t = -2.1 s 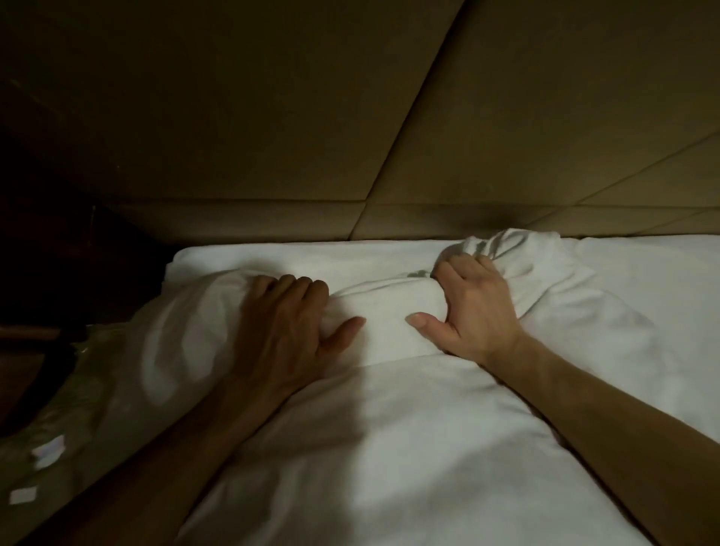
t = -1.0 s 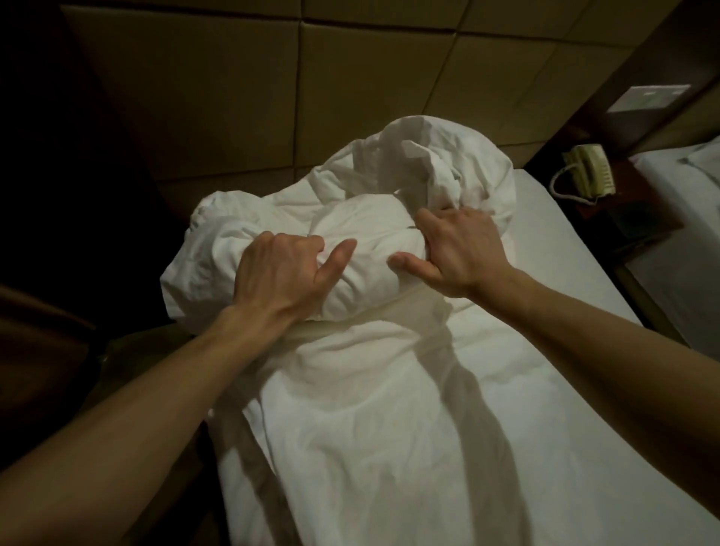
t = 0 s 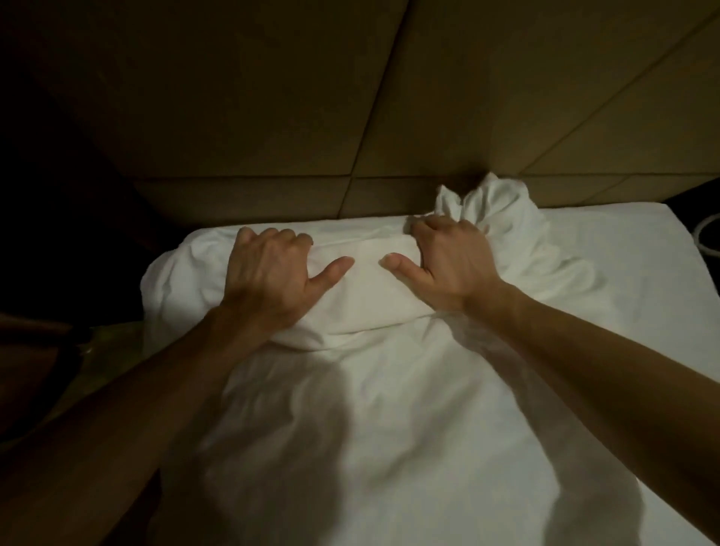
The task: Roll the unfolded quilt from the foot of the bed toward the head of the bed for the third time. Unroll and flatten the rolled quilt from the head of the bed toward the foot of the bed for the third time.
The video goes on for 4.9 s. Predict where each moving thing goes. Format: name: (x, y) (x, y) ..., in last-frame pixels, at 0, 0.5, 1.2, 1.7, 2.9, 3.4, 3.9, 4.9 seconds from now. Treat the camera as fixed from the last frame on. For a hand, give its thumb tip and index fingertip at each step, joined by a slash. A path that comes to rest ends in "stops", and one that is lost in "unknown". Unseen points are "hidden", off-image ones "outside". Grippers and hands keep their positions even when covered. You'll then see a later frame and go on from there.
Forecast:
white quilt: (377, 366) (359, 325) outside hidden outside outside outside outside
left hand: (348, 252)/(304, 248) (336, 243)/(305, 258) outside/(402, 530) unknown
right hand: (385, 246)/(419, 250) (363, 230)/(389, 246) (633, 538)/(657, 425) unknown

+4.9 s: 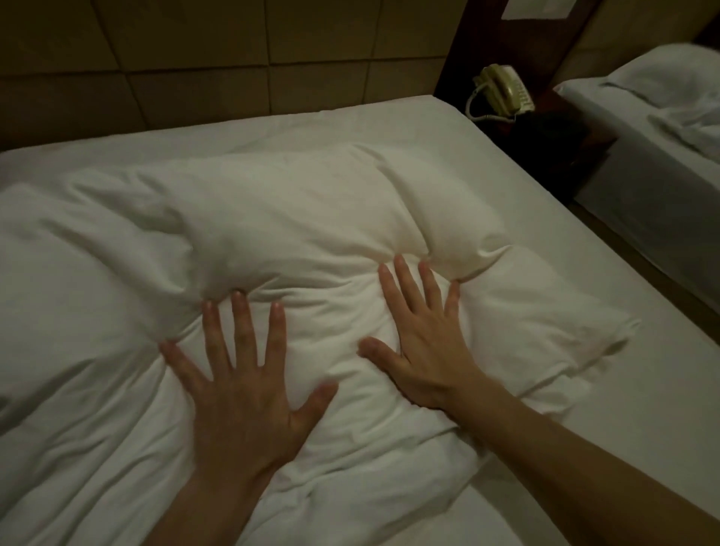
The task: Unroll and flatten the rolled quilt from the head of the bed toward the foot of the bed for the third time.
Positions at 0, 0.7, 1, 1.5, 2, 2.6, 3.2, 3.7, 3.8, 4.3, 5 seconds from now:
white quilt: (292, 315) (265, 375) (246, 411) (232, 389) (189, 533) (189, 478) (175, 525) (215, 433) (238, 399) (267, 377) (267, 408)
left hand: (331, 370)/(275, 312) (323, 496)/(274, 413) outside/(298, 534) outside/(227, 469) outside outside/(52, 541) outside outside/(307, 429) (394, 466)/(353, 362) (398, 431)/(355, 339) outside
right hand: (360, 337)/(383, 264) (349, 454)/(386, 358) outside/(364, 432) outside/(333, 421) outside outside/(153, 514) outside/(361, 536) (378, 479)/(451, 385) (428, 400)/(494, 330) (485, 379)/(531, 329) (548, 497)/(513, 439)

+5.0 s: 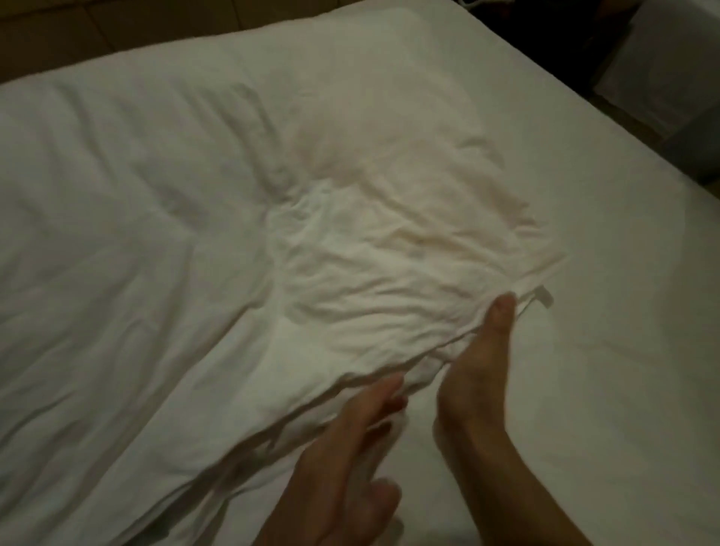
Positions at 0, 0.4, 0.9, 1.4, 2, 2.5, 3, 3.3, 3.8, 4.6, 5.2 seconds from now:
white quilt: (236, 248) (222, 248) (172, 271) (156, 217) (221, 192) (189, 208) outside outside outside outside outside
left hand: (438, 517)/(413, 372) (309, 401)/(325, 353) (269, 512)/(297, 381) (3, 69)/(1, 60) (80, 74)/(70, 107) outside unknown
right hand: (496, 303)/(487, 291) (345, 304)/(416, 301) (334, 335)/(416, 295) (89, 72)/(196, 12) (229, 24)/(297, 71) outside unknown

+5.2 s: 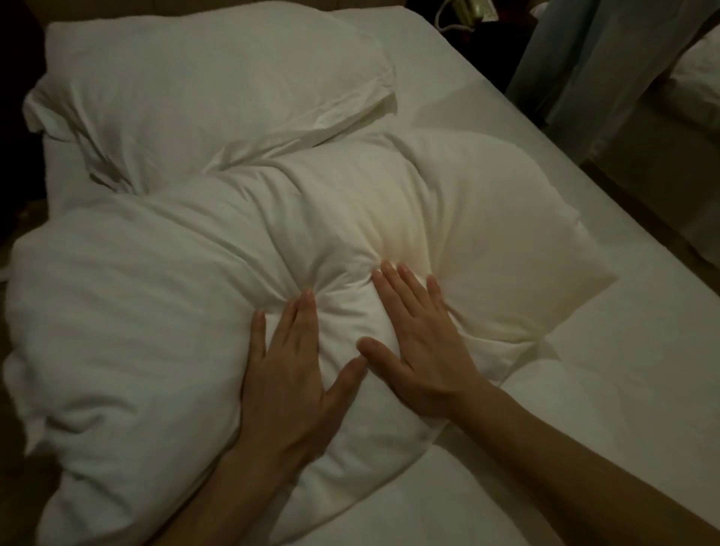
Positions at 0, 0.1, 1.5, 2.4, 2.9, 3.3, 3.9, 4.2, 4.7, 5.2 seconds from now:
white quilt: (298, 310) (307, 327) (332, 385) (319, 320) (344, 339) (334, 349) (368, 316) (370, 328) (339, 333) (330, 356)
left hand: (361, 354)/(311, 303) (365, 374)/(315, 320) (159, 461)/(59, 388) (193, 301)/(141, 265) (284, 338)/(228, 285) (325, 323)/(266, 270) unknown
right hand: (361, 333)/(375, 270) (365, 356)/(381, 287) (254, 428)/(289, 309) (197, 294)/(221, 230) (374, 279)/(389, 204) (400, 293)/(412, 226) (482, 292)/(494, 241) (494, 299)/(507, 246) (477, 314)/(496, 262) (456, 252)/(463, 197)

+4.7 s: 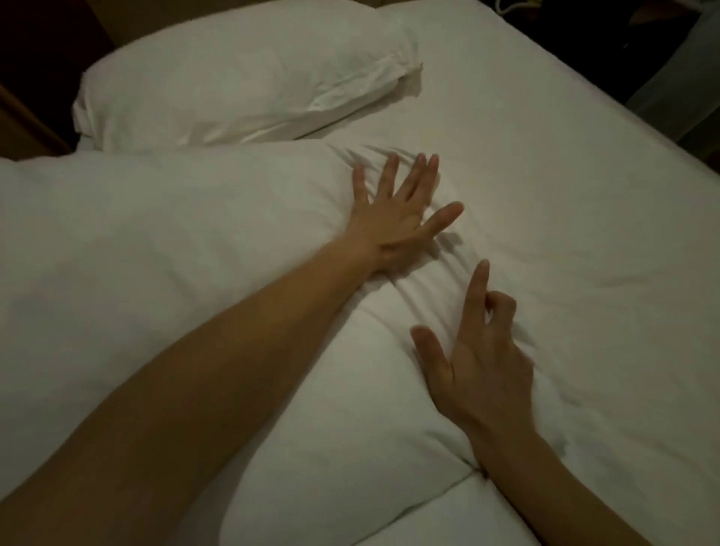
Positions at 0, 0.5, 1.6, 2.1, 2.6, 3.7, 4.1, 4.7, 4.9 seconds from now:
white quilt: (236, 338) (177, 364) (173, 309) hidden hidden hidden hidden hidden hidden
left hand: (449, 208)/(428, 158) (213, 187)/(203, 139) (35, 141)/(58, 192) unknown
right hand: (416, 331)/(481, 260) (329, 217)/(394, 150) (185, 124)/(273, 146) unknown

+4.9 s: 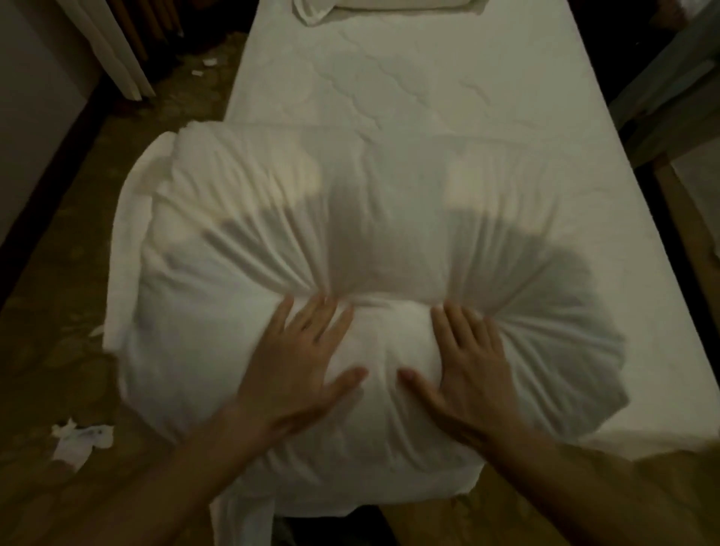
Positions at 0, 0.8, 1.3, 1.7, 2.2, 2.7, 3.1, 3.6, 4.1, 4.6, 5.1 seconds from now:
white quilt: (366, 304) (365, 294) (365, 303) (364, 314) (364, 335) (398, 334) (311, 331) (287, 343) (282, 399) (306, 372) (307, 359)
left hand: (361, 362)/(343, 317) (340, 200)/(314, 165) (365, 255)/(340, 225) (315, 298)/(279, 257) (291, 323)/(254, 266) (204, 286)/(119, 270) (192, 312)/(190, 301) (138, 404)/(150, 394) (130, 435)/(168, 446) (129, 480)/(110, 490) (164, 415)/(111, 418)
right hand: (403, 360)/(438, 316) (383, 195)/(417, 154) (393, 260)/(423, 222) (409, 294)/(446, 240) (423, 331)/(465, 282) (265, 373)/(321, 304) (150, 354)/(181, 283) (155, 359)/(165, 322) (101, 394)/(148, 330) (173, 433)/(124, 361) (156, 390)/(136, 325)

